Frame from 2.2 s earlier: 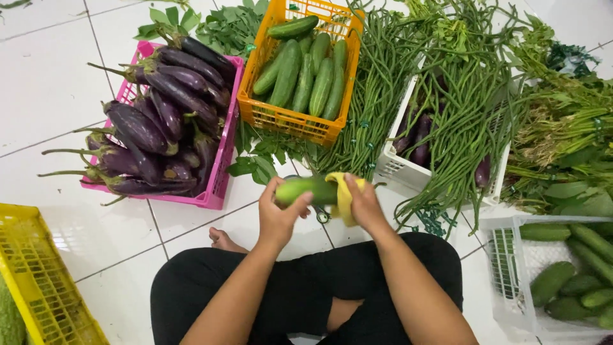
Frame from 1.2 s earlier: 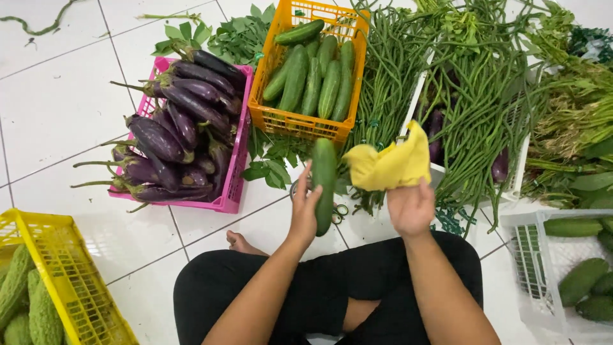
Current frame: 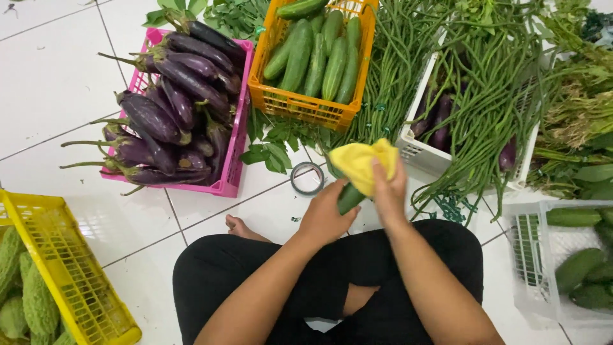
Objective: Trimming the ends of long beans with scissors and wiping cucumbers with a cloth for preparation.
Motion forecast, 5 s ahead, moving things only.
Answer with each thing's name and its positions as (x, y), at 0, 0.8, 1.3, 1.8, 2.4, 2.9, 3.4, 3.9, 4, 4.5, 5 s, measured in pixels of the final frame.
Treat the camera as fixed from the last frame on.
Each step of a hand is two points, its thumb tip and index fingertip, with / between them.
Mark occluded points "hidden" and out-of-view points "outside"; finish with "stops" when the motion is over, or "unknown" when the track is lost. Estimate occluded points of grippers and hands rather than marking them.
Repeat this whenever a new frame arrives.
green cucumber: (360, 184) (372, 207) (370, 205) (370, 202) (371, 202) (325, 158) (324, 165) (376, 192) (382, 192) (370, 186) (369, 186)
yellow cloth: (366, 163) (398, 166) (388, 174) (380, 174) (385, 169) (325, 183) (341, 183) (415, 163) (418, 160) (389, 156) (388, 156)
left hand: (355, 209)/(349, 179) (367, 223)/(368, 211) (365, 226)/(362, 220) (369, 223)/(366, 210) (371, 227)/(368, 213) (294, 172)/(313, 159) (287, 169)/(301, 144) (356, 189)/(353, 186) (361, 201)/(361, 193) (368, 223)/(353, 189) (361, 221)/(355, 197)
right hand: (378, 159)/(388, 152) (410, 156)/(407, 153) (398, 162)/(400, 158) (389, 163)/(392, 159) (395, 159)/(397, 158) (321, 198)/(333, 156) (346, 202)/(342, 169) (422, 173)/(430, 160) (423, 171)/(431, 159) (396, 163)/(400, 150) (396, 161)/(399, 151)

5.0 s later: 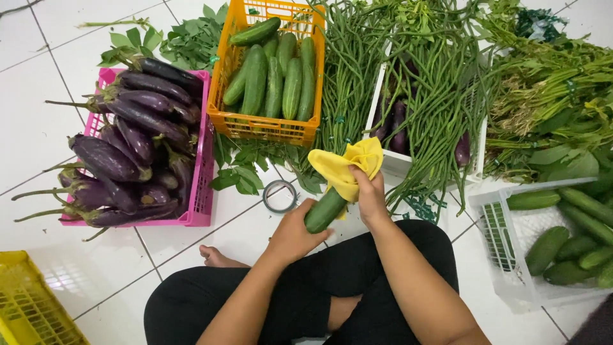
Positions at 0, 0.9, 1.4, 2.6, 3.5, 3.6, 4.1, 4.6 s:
right hand: (355, 169)/(358, 160) (347, 163)/(349, 163) (345, 164)/(349, 163) (345, 162)/(348, 162) (361, 160)/(361, 158) stops

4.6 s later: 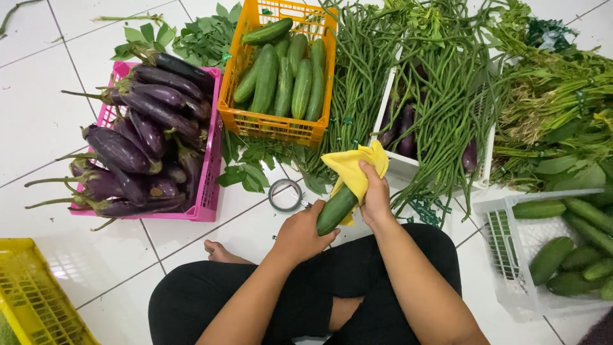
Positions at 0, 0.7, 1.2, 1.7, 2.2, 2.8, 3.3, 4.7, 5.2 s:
green cucumber: (344, 199) (343, 199) (344, 200) (343, 200) (343, 200) (343, 201) (343, 200) (336, 198) (327, 182)
yellow cloth: (355, 167) (353, 168) (353, 169) (353, 170) (352, 169) (352, 169) (352, 169) (345, 168) (323, 181)
left hand: (333, 232)/(324, 209) (333, 233)/(323, 209) (332, 233)/(323, 211) (331, 233)/(321, 211) (331, 235)/(322, 212) (331, 234)/(321, 212) (333, 235)/(322, 211) (335, 228)/(319, 203) (328, 215)/(315, 193)
right hand: (363, 162)/(361, 163) (361, 162)/(359, 165) (360, 162)/(358, 165) (360, 163)/(358, 166) (360, 162)/(358, 166) (360, 162)/(357, 166) (360, 163)/(358, 166) (348, 171)/(356, 164) (326, 178)/(335, 171)

